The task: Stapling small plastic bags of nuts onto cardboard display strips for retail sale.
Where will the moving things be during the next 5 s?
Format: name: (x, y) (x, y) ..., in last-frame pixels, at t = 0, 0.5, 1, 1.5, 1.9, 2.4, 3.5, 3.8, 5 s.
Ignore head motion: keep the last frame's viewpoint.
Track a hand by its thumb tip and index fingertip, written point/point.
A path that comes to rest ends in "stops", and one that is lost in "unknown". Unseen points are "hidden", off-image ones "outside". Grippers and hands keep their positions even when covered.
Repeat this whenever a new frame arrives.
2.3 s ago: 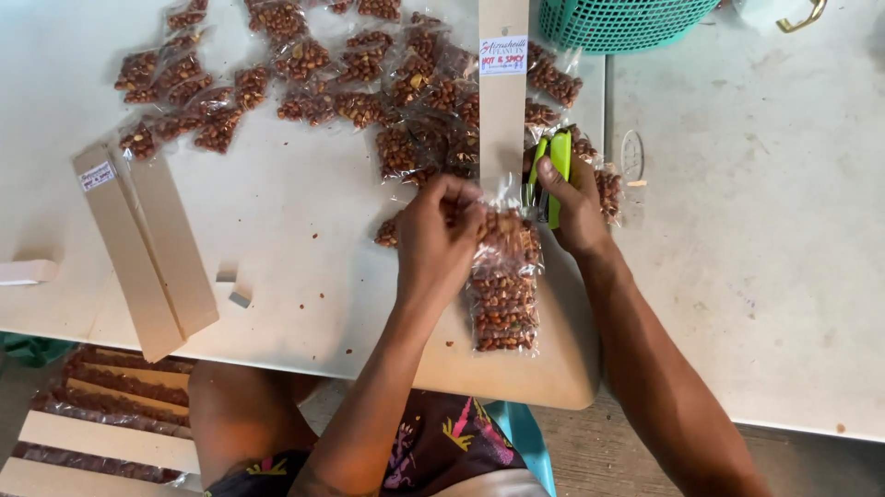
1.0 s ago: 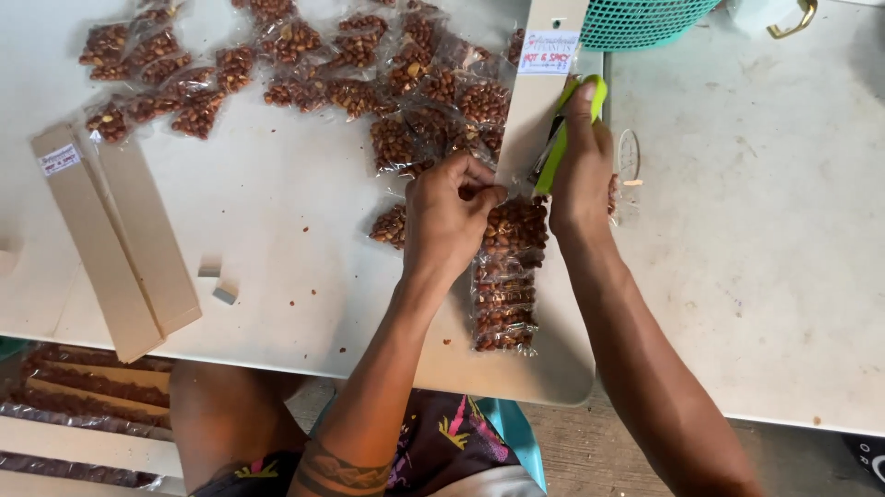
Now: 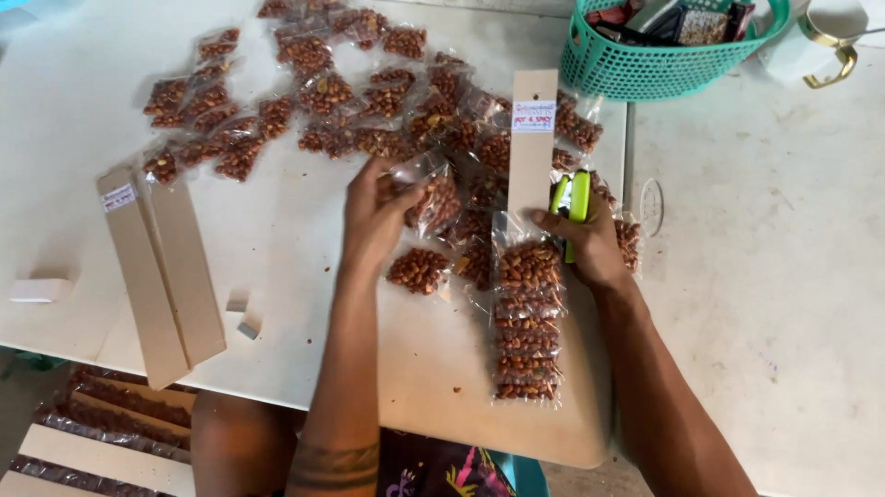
lime green stapler: (573, 207) (573, 207) (578, 204) (589, 147) (596, 186) (593, 192) (622, 161) (614, 154) (585, 189)
labeled cardboard display strip: (530, 228) (532, 227) (536, 226) (541, 222) (557, 244) (549, 249) (544, 245) (542, 246) (537, 258)
small clear bag of nuts: (433, 202) (532, 241) (533, 245) (536, 247) (555, 253) (548, 260) hidden hidden hidden
small clear bag of nuts: hidden hidden hidden hidden hidden (472, 145) (544, 238) (544, 240) (537, 245)
left hand: (423, 193)/(414, 176) (521, 224)/(516, 209) (531, 219)/(515, 208) (527, 225)/(527, 220) (444, 155)/(446, 119) (473, 132)/(474, 120) (532, 211)/(526, 202) (530, 212)/(522, 204) (446, 133)/(442, 125)
right hand: (517, 213)/(543, 214) (556, 188)/(549, 203) (554, 185)/(560, 191) (585, 121)/(554, 175) (554, 196)/(557, 171) (564, 200)/(565, 184) (652, 125)/(612, 142) (641, 116)/(597, 138) (549, 188)/(559, 179)

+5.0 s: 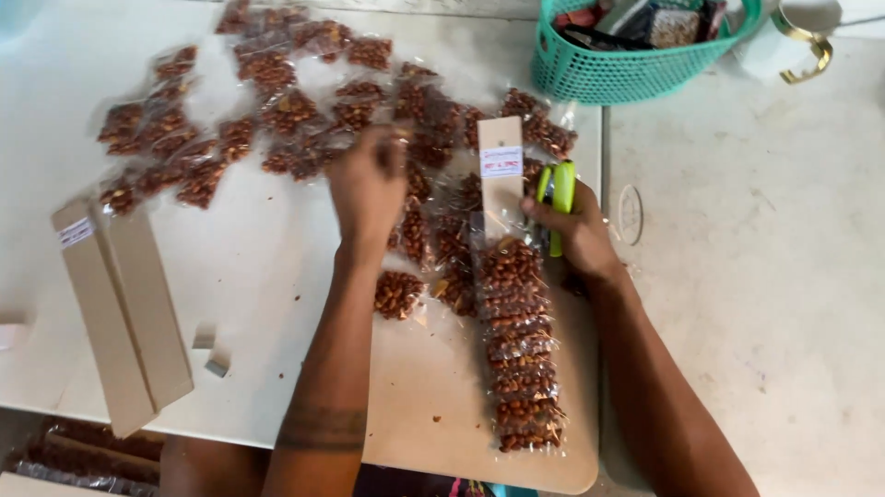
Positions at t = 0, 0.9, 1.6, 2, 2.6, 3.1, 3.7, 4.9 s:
lime green stapler: (556, 203) (565, 192) (579, 142) (559, 187) (569, 190) (570, 181) (635, 151) (649, 207)
labeled cardboard display strip: (512, 276) (520, 275) (522, 282) (521, 288) (525, 292) (525, 286) (524, 286) (521, 305)
small clear bag of nuts: (391, 155) (519, 242) (519, 252) (516, 247) hidden hidden hidden hidden
small clear bag of nuts: hidden hidden hidden (386, 165) (514, 251) (523, 239) (525, 239) (514, 245)
left hand: (409, 151)/(405, 143) (505, 215)/(496, 196) (504, 222)/(503, 212) (402, 169)/(390, 146) (493, 204)/(491, 183) (511, 205)/(497, 181) (508, 203)/(501, 185) (519, 267)/(520, 221)
right hand: (519, 204)/(530, 193) (528, 185)/(539, 182) (576, 121)/(543, 163) (505, 192)/(520, 175) (550, 164)/(535, 169) (526, 182)/(541, 168) (669, 120)/(617, 122) (675, 180)/(638, 184)

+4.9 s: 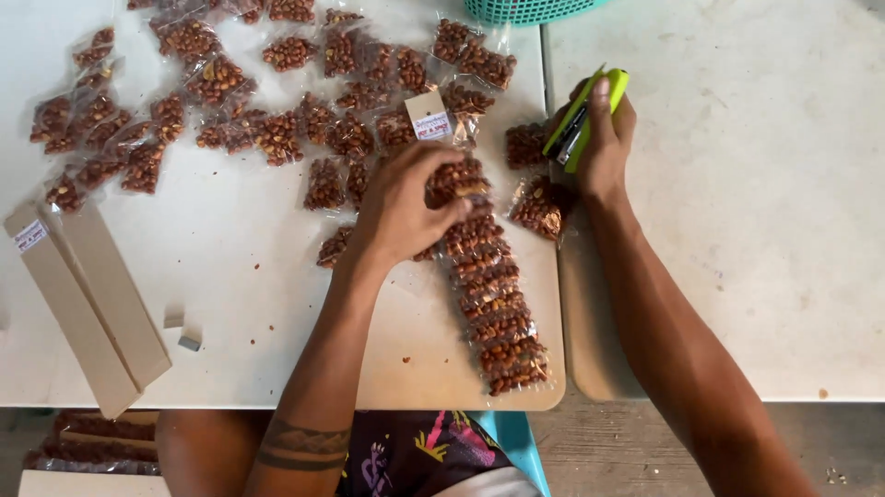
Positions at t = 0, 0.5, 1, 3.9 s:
left hand: (467, 203)/(460, 155) (478, 243)/(471, 191) (494, 219)/(478, 153) (101, 359)/(75, 370)

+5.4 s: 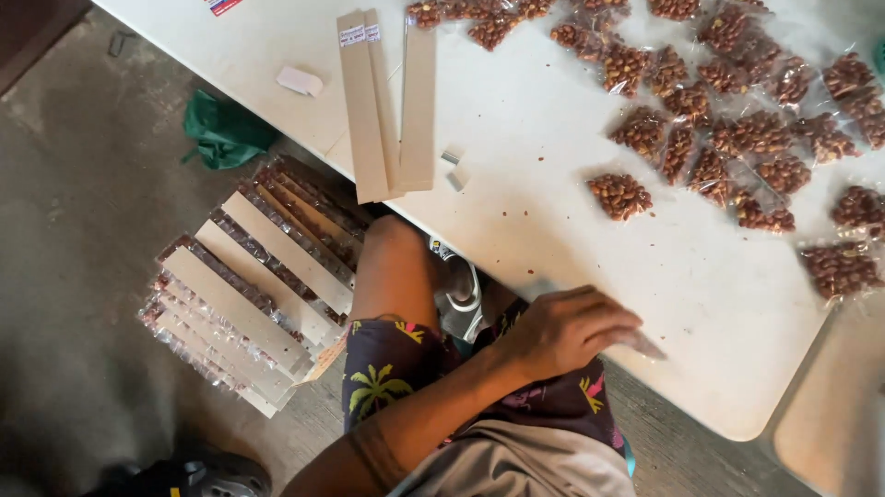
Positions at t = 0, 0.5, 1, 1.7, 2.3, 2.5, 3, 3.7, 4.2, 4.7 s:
lime green stapler: hidden outside (711, 264) (712, 275) (751, 246) (727, 253) (760, 265) (742, 226) (743, 228) (804, 225)
labeled cardboard display strip: hidden hidden (786, 117) (691, 126) (727, 119) (775, 129) (783, 131) (741, 107) (740, 116) (757, 122)
small clear bag of nuts: (629, 340) (631, 315) (610, 300) (620, 307) (618, 289) (627, 290) (651, 300) (644, 275) hidden hidden
small clear bag of nuts: (618, 195) (618, 195) (618, 195) (618, 195) (618, 195) (618, 195) (618, 195) (645, 241) (675, 256) (682, 252)
left hand: (630, 336)/(641, 327) (655, 279)/(659, 275) (632, 270)/(630, 262) (631, 276)/(625, 271) (633, 267)/(633, 265) (635, 266)/(642, 272) (669, 240)/(663, 218) (645, 215)/(644, 210) (678, 214)/(669, 203) (679, 215)/(677, 209)

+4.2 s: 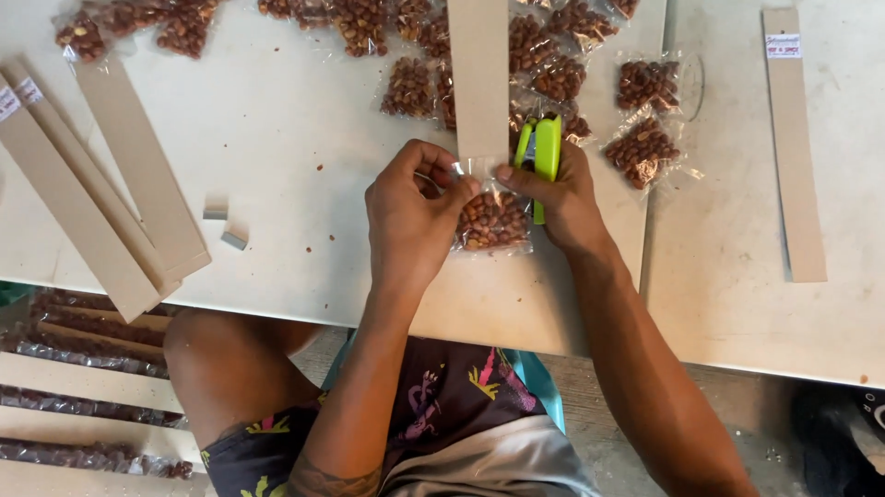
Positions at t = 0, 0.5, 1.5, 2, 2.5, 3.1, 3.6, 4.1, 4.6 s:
lime green stapler: (539, 163) (580, 149) (560, 115) (553, 117) (559, 119) (588, 108) (654, 53) (597, 73) (583, 118)
labeled cardboard display strip: (478, 48) (491, 54) (511, 14) (514, 2) outside outside outside outside (546, 45)
small clear bag of nuts: (492, 220) (488, 219) (511, 204) (510, 196) hidden hidden hidden hidden hidden
small clear bag of nuts: (409, 87) (409, 87) (385, 131) (456, 207) (498, 175) (516, 169) (526, 165) (522, 188) (529, 205)
left hand: (470, 181)/(455, 174) (469, 184)/(463, 180) (394, 123)/(376, 86) (453, 148)/(455, 131) (499, 121)/(477, 100) (509, 116)/(492, 117) (507, 116)/(500, 121) (502, 157)/(505, 140) (421, 83)/(413, 58)
right hand: (492, 174)/(510, 166) (598, 112)/(559, 130) (522, 135)/(532, 116) (512, 120)/(526, 112) (510, 123)/(525, 121) (592, 68)/(570, 82) outside/(622, 19) (569, 72)/(553, 54) (532, 129)/(553, 122)

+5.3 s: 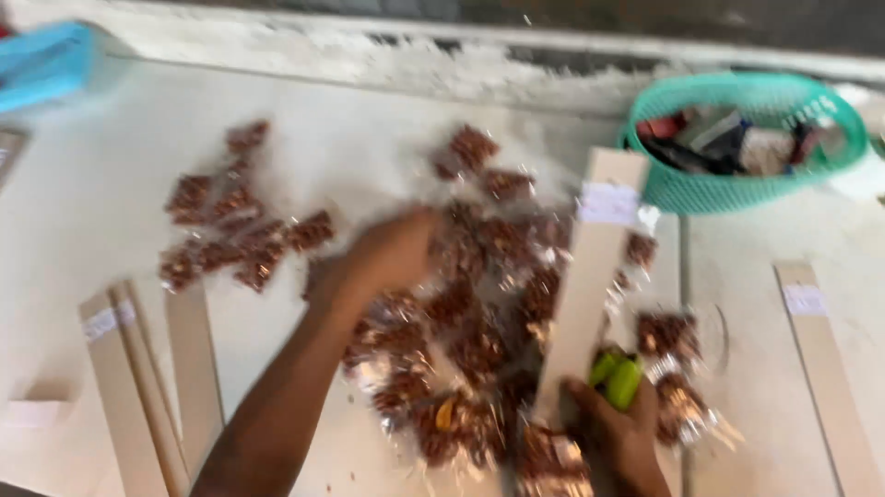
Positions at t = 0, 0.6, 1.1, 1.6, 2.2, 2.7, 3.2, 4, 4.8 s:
lime green stapler: (614, 378) (618, 383) (606, 381) (604, 389) (614, 397) (677, 405) (605, 395) (598, 366) (641, 366)
labeled cardboard display strip: (582, 304) (592, 289) (570, 327) (561, 314) (564, 309) (610, 323) (571, 329) (549, 327) (552, 326)
small clear bag of nuts: (552, 456) (559, 448) (557, 430) (552, 455) hidden hidden hidden hidden hidden
small clear bag of nuts: (442, 425) (442, 425) (442, 425) outside (542, 422) (559, 424) (559, 422) hidden hidden
left hand: (459, 245)/(450, 229) (479, 383)/(477, 326) outside outside (552, 411)/(538, 395) (568, 426)/(553, 427) (547, 435)/(543, 428) (530, 407)/(532, 391) (525, 398)/(522, 396)
right hand: (562, 376)/(578, 372) (559, 376)/(590, 360) (574, 371)/(582, 346) (560, 386)/(577, 377) (556, 397)/(570, 375) (726, 400)/(656, 367) (573, 371)/(566, 367) (568, 358)/(569, 350) (680, 350)/(619, 331)

